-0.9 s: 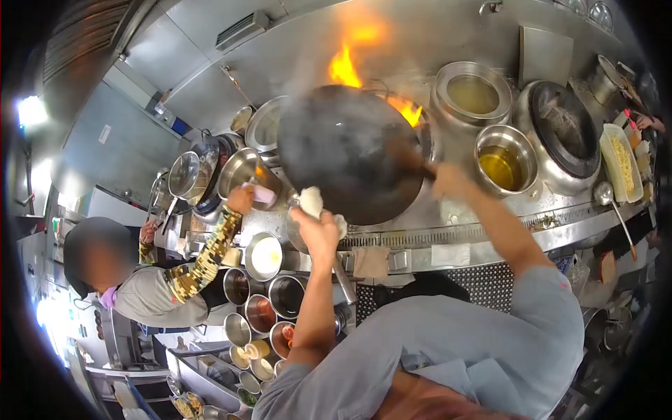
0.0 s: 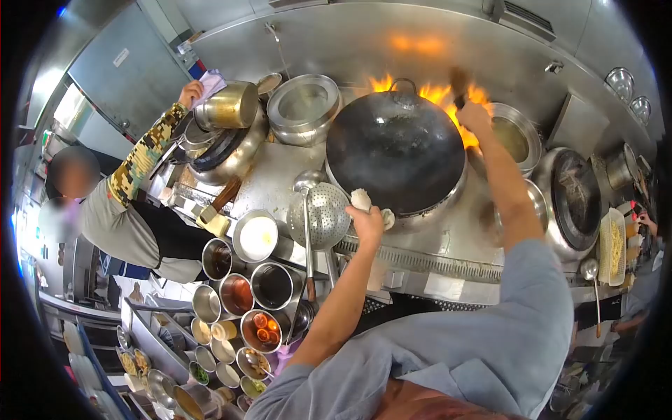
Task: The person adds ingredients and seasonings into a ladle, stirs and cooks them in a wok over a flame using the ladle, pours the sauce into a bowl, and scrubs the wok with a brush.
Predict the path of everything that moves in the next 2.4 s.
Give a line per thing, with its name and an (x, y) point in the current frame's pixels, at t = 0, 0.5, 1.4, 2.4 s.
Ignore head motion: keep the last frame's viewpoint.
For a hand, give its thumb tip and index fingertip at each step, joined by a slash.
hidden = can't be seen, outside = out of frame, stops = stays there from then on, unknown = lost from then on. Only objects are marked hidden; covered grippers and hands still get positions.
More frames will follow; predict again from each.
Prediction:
bamboo wok brush: (460, 91) (459, 123) (449, 242) (419, 241)
white cloth: (369, 207) (363, 226) (371, 266) (343, 265)
left hand: (373, 206)/(355, 203) (370, 223)/(355, 216) (370, 288)/(373, 269) (421, 298)/(417, 294)
right hand: (460, 116)/(463, 110) (455, 134)/(461, 122) (430, 277)/(452, 258) outside

